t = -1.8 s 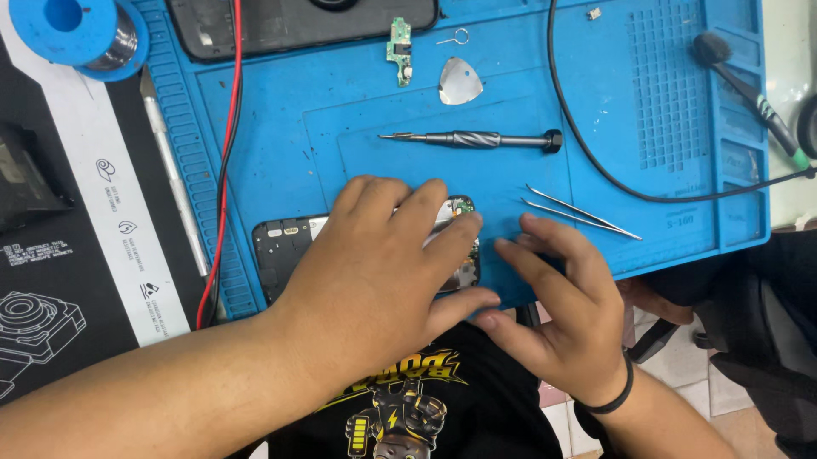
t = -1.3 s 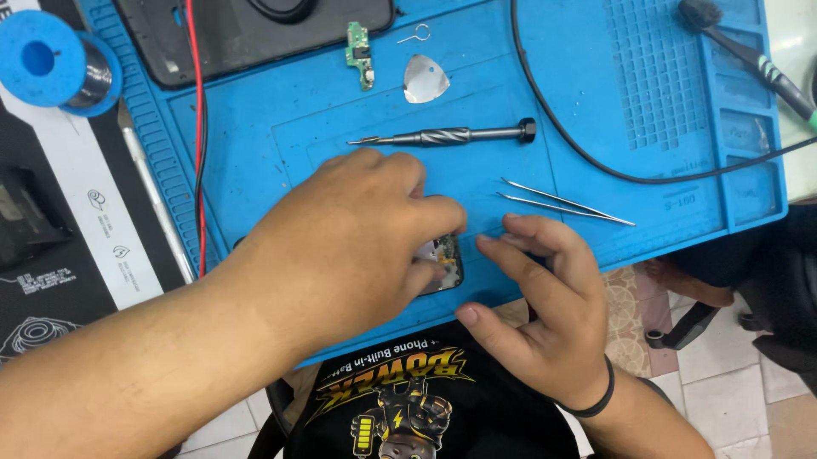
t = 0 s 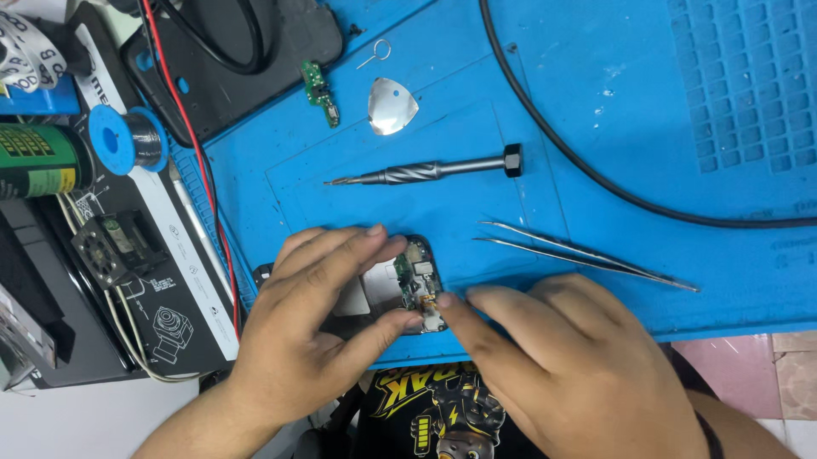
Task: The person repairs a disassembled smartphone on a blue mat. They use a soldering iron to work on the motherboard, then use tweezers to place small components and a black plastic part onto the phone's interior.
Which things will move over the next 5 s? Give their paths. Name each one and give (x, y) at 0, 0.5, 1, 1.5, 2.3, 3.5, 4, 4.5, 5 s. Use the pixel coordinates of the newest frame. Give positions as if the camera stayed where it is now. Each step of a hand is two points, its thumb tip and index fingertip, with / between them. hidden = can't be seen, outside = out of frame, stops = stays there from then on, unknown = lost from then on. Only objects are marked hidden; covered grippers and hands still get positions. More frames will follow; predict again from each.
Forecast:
curved metal tweezers: (587, 256) (587, 256) (587, 256) (587, 256) (587, 256) (587, 256) (587, 256) (587, 256) (572, 241)
left hand: (413, 325)/(385, 227) (419, 323)/(396, 233) (420, 323)/(395, 229) (410, 318)/(392, 224) (424, 320)/(396, 229) (436, 326)/(402, 233) (437, 327)/(405, 235) (431, 325)/(399, 237) (431, 321)/(420, 274)
right hand: (480, 356)/(446, 301) (486, 331)/(445, 289) (445, 291)/(430, 258) (433, 284)/(418, 244) (489, 321)/(440, 288) (481, 355)/(454, 289) (482, 355)/(453, 288) (515, 323)/(520, 313) (576, 269)/(564, 232)

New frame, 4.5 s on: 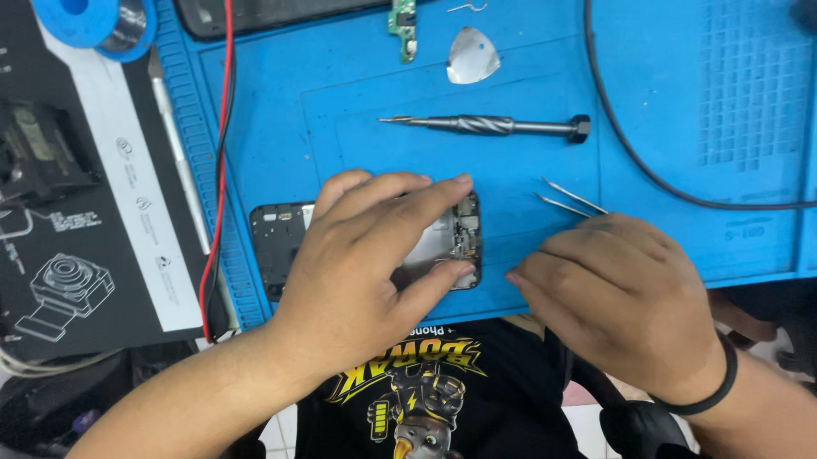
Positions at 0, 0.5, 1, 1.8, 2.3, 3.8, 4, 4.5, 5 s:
curved metal tweezers: (587, 207) (589, 213) (750, 119) (752, 107) stops
left hand: (471, 276)/(466, 184) (462, 276)/(462, 228) (467, 277)/(464, 225) (468, 266)/(463, 224) (475, 264)/(467, 234) (474, 269)/(470, 227) (472, 270)/(468, 225) (466, 269)/(461, 229) (469, 262)/(469, 217)
right hand: (525, 284)/(540, 271) (584, 238)/(585, 204) (724, 124)/(743, 88) outside outside outside outside outside outside

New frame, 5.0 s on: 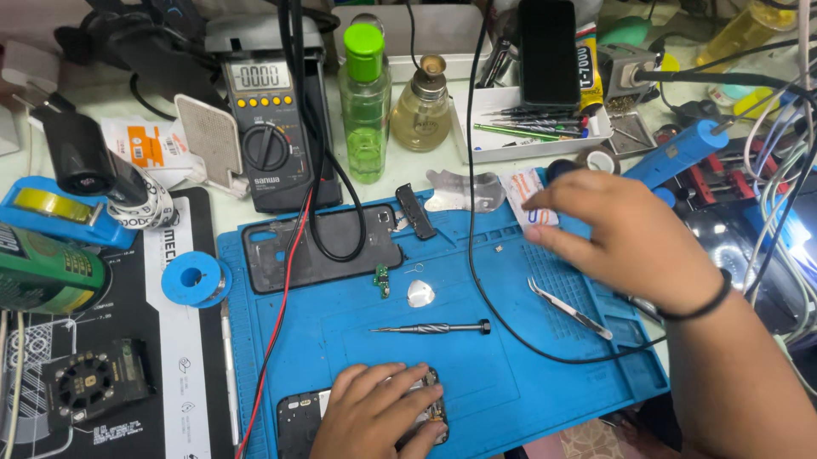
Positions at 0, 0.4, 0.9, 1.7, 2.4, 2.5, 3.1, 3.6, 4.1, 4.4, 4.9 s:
left hand: (441, 431)/(435, 393) (442, 438)/(438, 396) (423, 420)/(424, 363) (431, 375)/(425, 351) (420, 380)/(422, 353) (415, 387)/(423, 352) (423, 387)/(426, 357) (429, 382)/(432, 361) (441, 384)/(429, 376) stops
right hand: (533, 238)/(537, 211) (528, 387)/(526, 362) outside/(451, 417) (445, 457)/(450, 412) (445, 458)/(449, 398) (443, 453)/(446, 391) (438, 443)/(440, 387) (450, 453)/(449, 409) outside/(448, 414) outside/(446, 420) outside/(451, 413)

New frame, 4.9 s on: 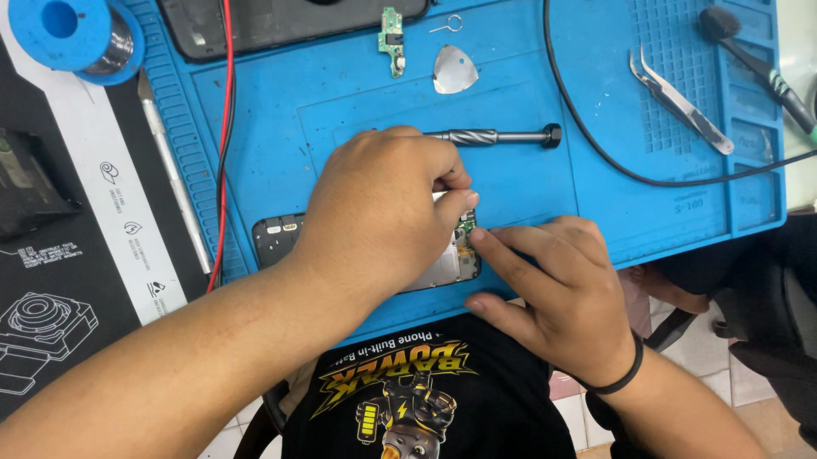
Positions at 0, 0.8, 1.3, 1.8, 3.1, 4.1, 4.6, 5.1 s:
black plastic cover piece: hidden hidden hidden hidden outside (598, 236) (492, 233) (478, 228)
left hand: (475, 199)/(457, 195) (475, 213)/(457, 194) (469, 216)/(455, 193) (471, 223)/(460, 214) (430, 419)/(420, 395) (448, 360)/(424, 293) (465, 304)/(440, 207) (461, 292)/(429, 202)
right hand: (468, 303)/(480, 238) (473, 309)/(481, 237) (456, 317)/(474, 238) (501, 285)/(523, 227) outside (649, 204)/(626, 178) (495, 193)/(474, 180) (488, 184)/(477, 169)

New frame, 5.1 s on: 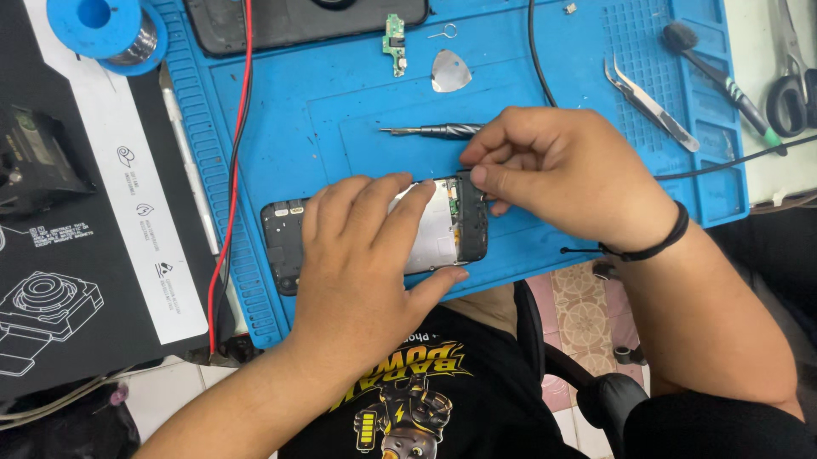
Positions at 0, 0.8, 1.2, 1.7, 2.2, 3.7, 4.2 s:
left hand: (456, 277)/(427, 189) (453, 279)/(437, 187) (453, 268)/(445, 179) (431, 247)/(443, 178) (443, 246)/(443, 175) (451, 267)/(442, 179) (448, 274)/(447, 176)
right hand: (480, 178)/(470, 165) (469, 189)/(467, 171) (470, 190)/(465, 170) (475, 202)/(467, 168) (472, 202)/(467, 166) (472, 224)/(463, 172) (466, 224)/(463, 177)

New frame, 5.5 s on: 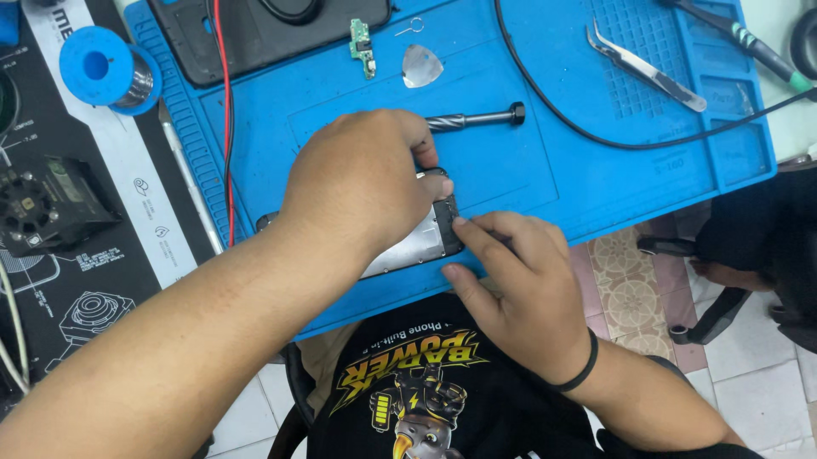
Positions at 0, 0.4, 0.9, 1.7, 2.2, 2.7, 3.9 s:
opened smartphone: (364, 236) (365, 233) (365, 248) (348, 278) (365, 264) (383, 231) (357, 230)
black plastic cover piece: (446, 212) (444, 214) (410, 246) (382, 285) (408, 254) (469, 212) (448, 202)
gray precision screwdriver: (443, 124) (443, 124) (443, 124) (443, 124) (443, 124) (443, 124) (409, 258)
left hand: (443, 191)/(425, 167) (410, 270)/(402, 181) (400, 290)/(388, 199) (361, 301)/(360, 260) (389, 249)/(396, 224) (467, 232)/(456, 168) (360, 280)/(353, 261)
right hand: (449, 276)/(457, 226) (463, 262)/(478, 212) (430, 280)/(441, 255) (402, 333)/(463, 315) (409, 305)/(472, 302) (462, 250)/(475, 188) (472, 265)/(455, 236)

